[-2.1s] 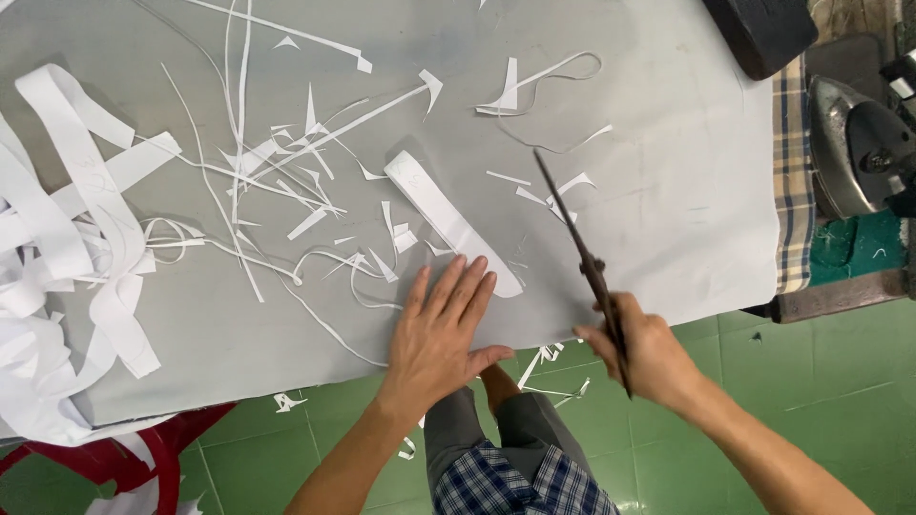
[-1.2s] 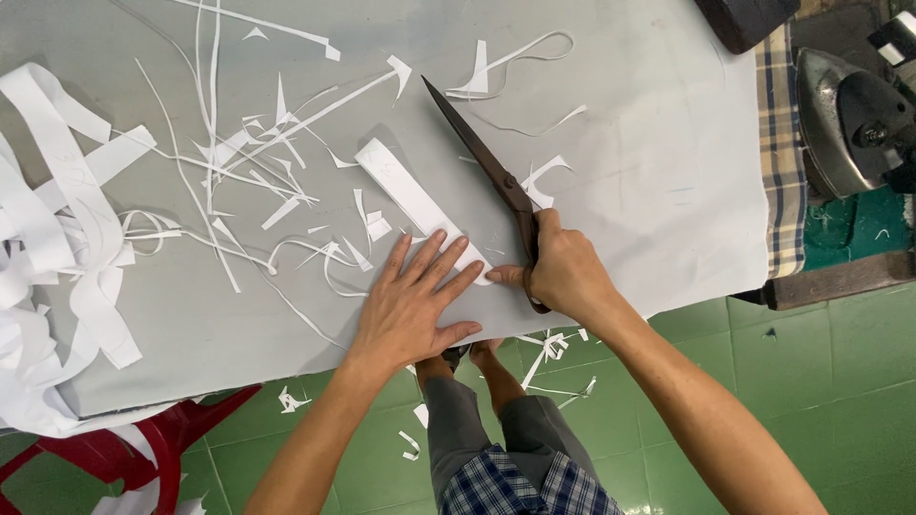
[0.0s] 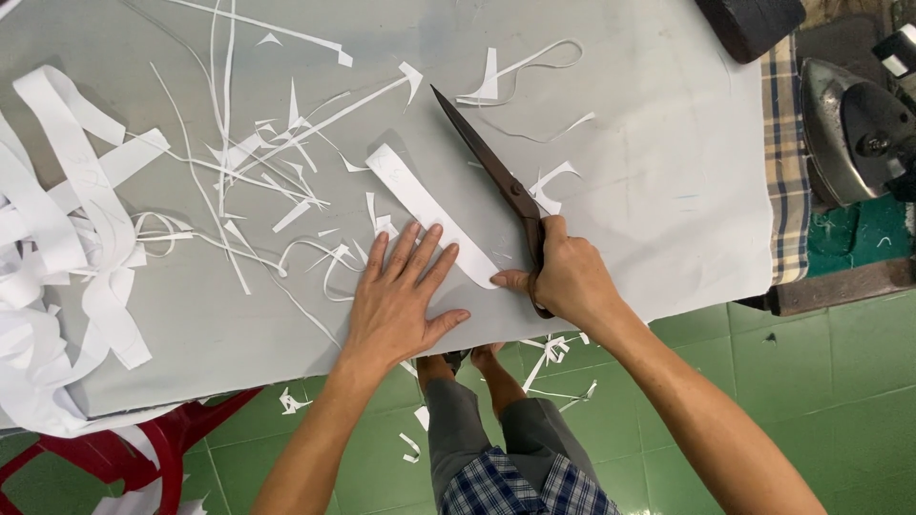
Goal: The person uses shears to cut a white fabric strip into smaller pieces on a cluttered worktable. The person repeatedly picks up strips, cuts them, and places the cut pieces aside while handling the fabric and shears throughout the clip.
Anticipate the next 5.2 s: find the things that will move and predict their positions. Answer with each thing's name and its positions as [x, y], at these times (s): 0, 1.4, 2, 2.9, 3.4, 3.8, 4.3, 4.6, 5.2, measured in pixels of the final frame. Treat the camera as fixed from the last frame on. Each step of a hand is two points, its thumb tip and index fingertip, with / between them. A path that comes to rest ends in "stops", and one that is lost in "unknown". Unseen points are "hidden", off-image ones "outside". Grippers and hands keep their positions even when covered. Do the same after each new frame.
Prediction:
large dark tailor's shears: [517, 190] [517, 192] [516, 193] [588, 404] [559, 373] [560, 372] [563, 371] [566, 369] [560, 358]
left hand: [474, 313]/[458, 246] [498, 348]/[489, 279] [497, 347]/[489, 279] stops
right hand: [494, 284]/[546, 239] [495, 283]/[546, 239] [496, 284]/[545, 243] [605, 472]/[591, 453] [567, 438]/[566, 444] [565, 436]/[573, 444] [570, 435]/[569, 430] [577, 436]/[572, 426] [572, 427]/[573, 419]

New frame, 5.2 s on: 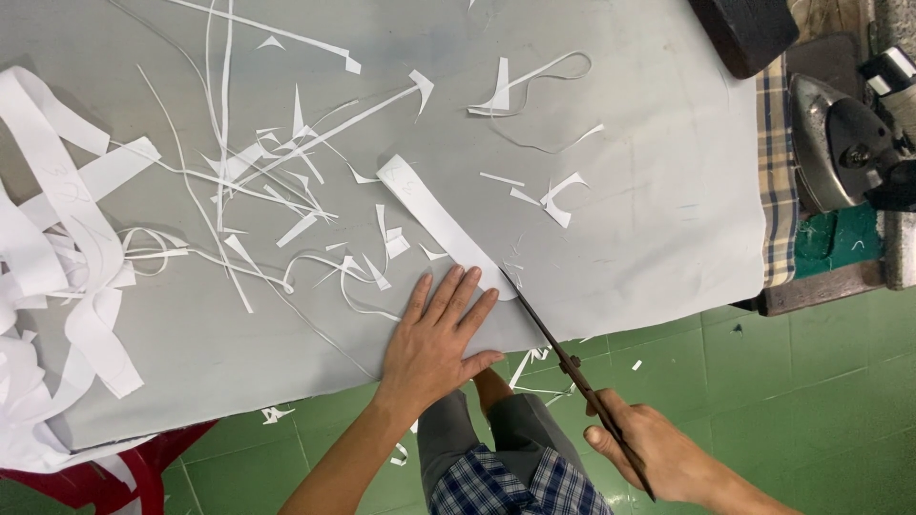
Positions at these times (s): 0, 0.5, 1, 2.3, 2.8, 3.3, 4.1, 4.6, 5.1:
large dark tailor's shears: [570, 365] [573, 363] [568, 355] [621, 307] [631, 315] [603, 316] [596, 392] [550, 393] [548, 389]
folded white fabric strip: [442, 229] [442, 229] [442, 229] [444, 227] [418, 251] [409, 260] [463, 230] stops
left hand: [505, 355]/[495, 289] [505, 355]/[496, 288] [505, 355]/[495, 288] [466, 270]/[498, 237] [455, 260]/[455, 254] [464, 256]/[454, 252] [509, 353]/[492, 282] stops
right hand: [587, 433]/[583, 423] [593, 429]/[595, 429] [587, 424]/[594, 421] [617, 379]/[612, 369] [627, 387]/[616, 371] [601, 382]/[600, 377] [609, 462]/[605, 444] [566, 454]/[542, 451] [549, 455]/[545, 448]

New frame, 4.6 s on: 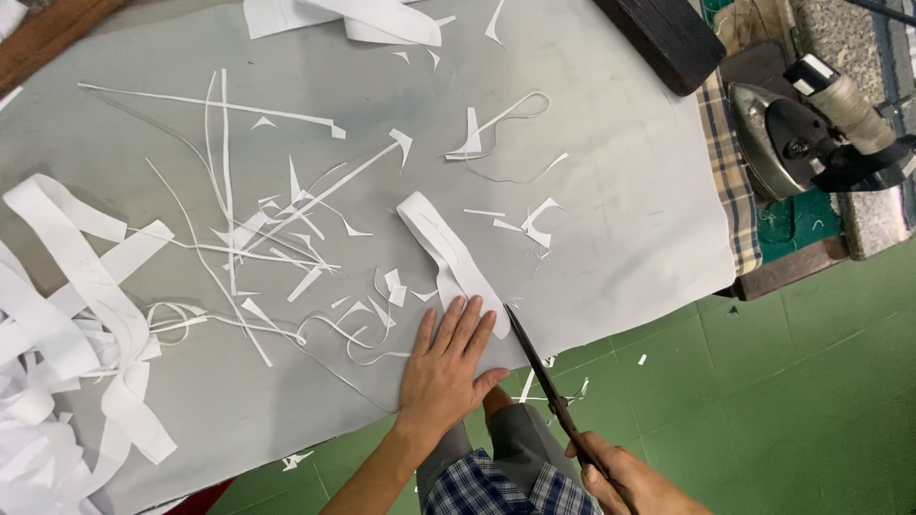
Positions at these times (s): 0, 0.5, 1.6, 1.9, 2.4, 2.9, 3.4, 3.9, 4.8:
large dark tailor's shears: [558, 405] [557, 400] [631, 226] [605, 150] [618, 160] [618, 160] [618, 160] [618, 160] [610, 166]
folded white fabric strip: [457, 262] [457, 262] [457, 268] [388, 189] [354, 163] [354, 163] [353, 166] [225, 112] hidden
white fabric strip: [386, 17] [386, 17] [386, 17] [386, 17] [336, 45] [410, 209] [193, 241] [149, 127] hidden
left hand: [512, 370]/[493, 310] [511, 369]/[494, 310] [424, 210]/[362, 187] [315, 148]/[320, 155] [287, 160]/[375, 144] [206, 194]/[260, 150] [197, 216]/[221, 205] [202, 101]/[235, 139] [185, 351]/[176, 341]
right hand: [580, 460]/[559, 461] [566, 464]/[563, 457] [614, 287]/[643, 251] [602, 210]/[598, 169] [342, 122]/[343, 113] [537, 203]/[527, 194] [294, 172]/[264, 132] [248, 129]/[225, 77] [612, 245]/[620, 194]

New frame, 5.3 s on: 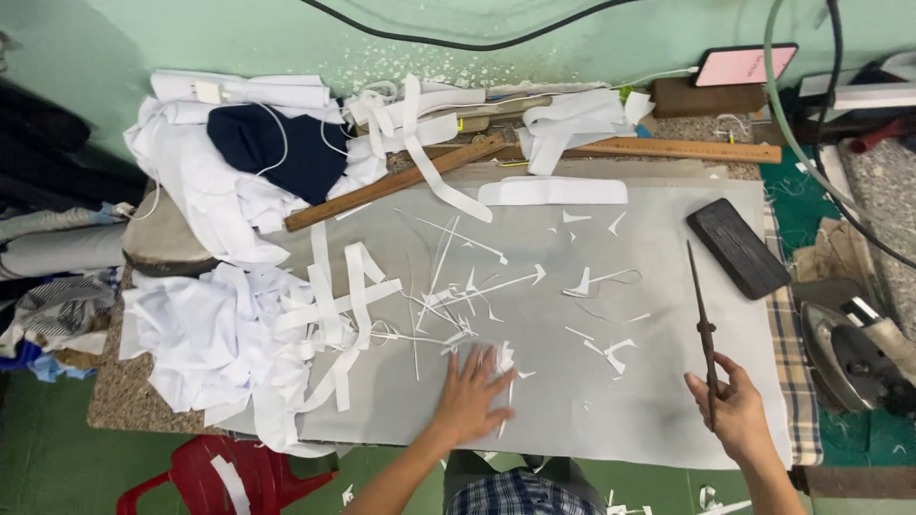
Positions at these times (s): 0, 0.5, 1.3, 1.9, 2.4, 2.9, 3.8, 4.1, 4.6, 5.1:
large dark tailor's shears: [706, 329] [757, 356] [542, 315] [599, 330] [547, 399] [537, 404] [534, 409] [528, 400] stops
long white fabric strip: [358, 293] [358, 293] [402, 340] [485, 388] [429, 300] [447, 322] [448, 329] [445, 336] stops
left hand: [516, 411]/[517, 368] [637, 464]/[662, 433] [391, 327]/[407, 316] [458, 449]/[466, 315] [452, 305]/[462, 277] [471, 323]/[472, 315] [469, 331]/[465, 331] [467, 338]/[463, 336] [472, 336]/[465, 339] [479, 338]/[474, 338]
right hand: [692, 377]/[709, 358] [721, 408]/[714, 373] [516, 379]/[534, 348] [544, 404]/[564, 373] [564, 464]/[531, 411] [547, 477]/[520, 423] [533, 478]/[522, 436] [517, 460]/[523, 432] [507, 471]/[514, 431] [511, 466]/[520, 432]

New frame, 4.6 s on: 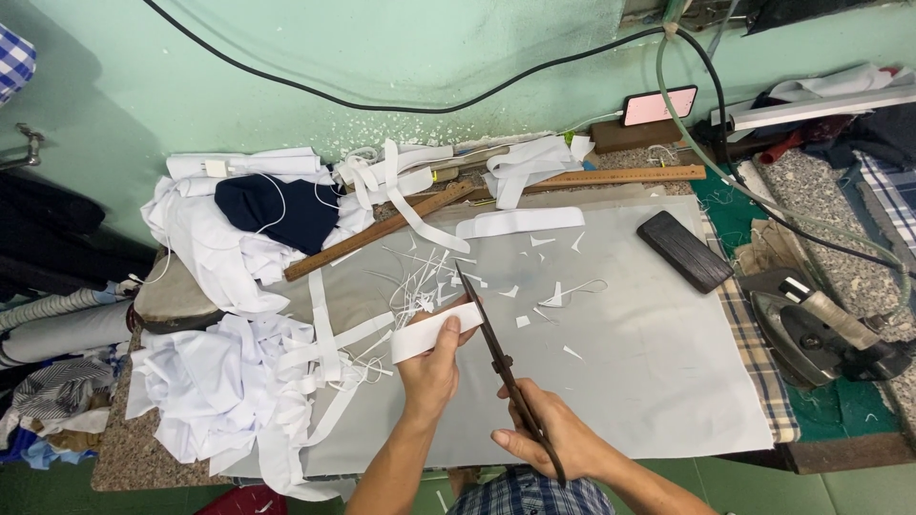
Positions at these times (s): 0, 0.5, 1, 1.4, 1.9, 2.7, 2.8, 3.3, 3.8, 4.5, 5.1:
large dark tailor's shears: [502, 365] [505, 364] [507, 365] [506, 368] [506, 370] [510, 368] [511, 369] [515, 369] [521, 369] [525, 369] [529, 369]
right hand: [494, 435]/[498, 405] [497, 432]/[504, 407] [499, 432]/[505, 410] [500, 432]/[506, 412] [500, 434]/[508, 414] [507, 427]/[514, 410] [509, 427]/[516, 409] [514, 427]/[521, 410] [521, 425]/[529, 410] [529, 424]/[535, 410] [534, 422]/[540, 412]

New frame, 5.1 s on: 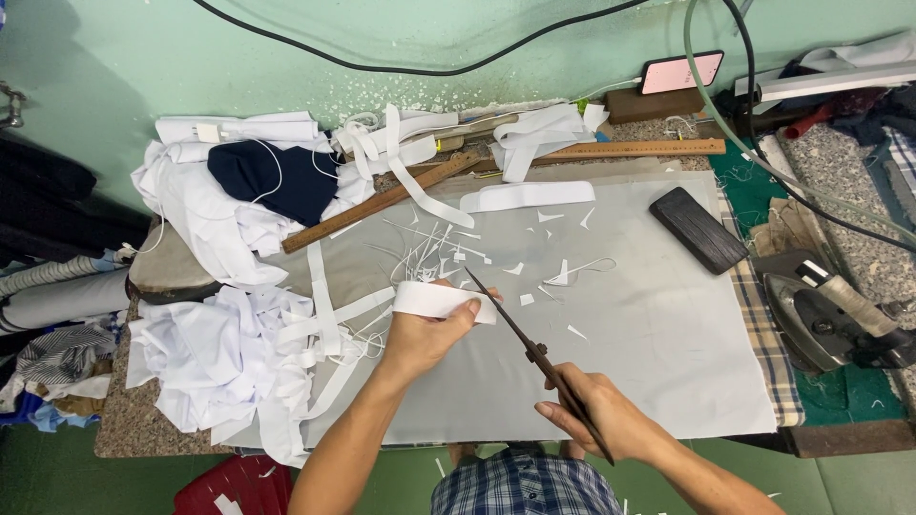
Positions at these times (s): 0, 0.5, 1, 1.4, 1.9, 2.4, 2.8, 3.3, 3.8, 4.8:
large dark tailor's shears: [537, 353] [538, 356] [540, 360] [542, 361] [547, 361] [597, 303] [618, 317] [607, 272] [533, 309] [518, 353]
long white fabric strip: [442, 302] [442, 301] [440, 300] [442, 299] [450, 294] [523, 331] [474, 319] [537, 356] [497, 330] [478, 293]
left hand: [475, 304]/[464, 305] [476, 306]/[462, 308] [475, 308]/[459, 311] [474, 314]/[483, 315] [478, 313]/[479, 318] [551, 352]/[539, 353] [373, 264]/[386, 259] [542, 389]/[516, 322] [491, 320]/[492, 310] [469, 287]/[474, 306]
right hand: [541, 408]/[547, 397] [546, 411]/[552, 402] [549, 412]/[555, 401] [551, 413]/[559, 404] [555, 413]/[574, 411] [557, 366]/[578, 342] [587, 375]/[602, 358] [548, 346]/[574, 320] [545, 399]/[510, 336] [516, 420]/[513, 392]

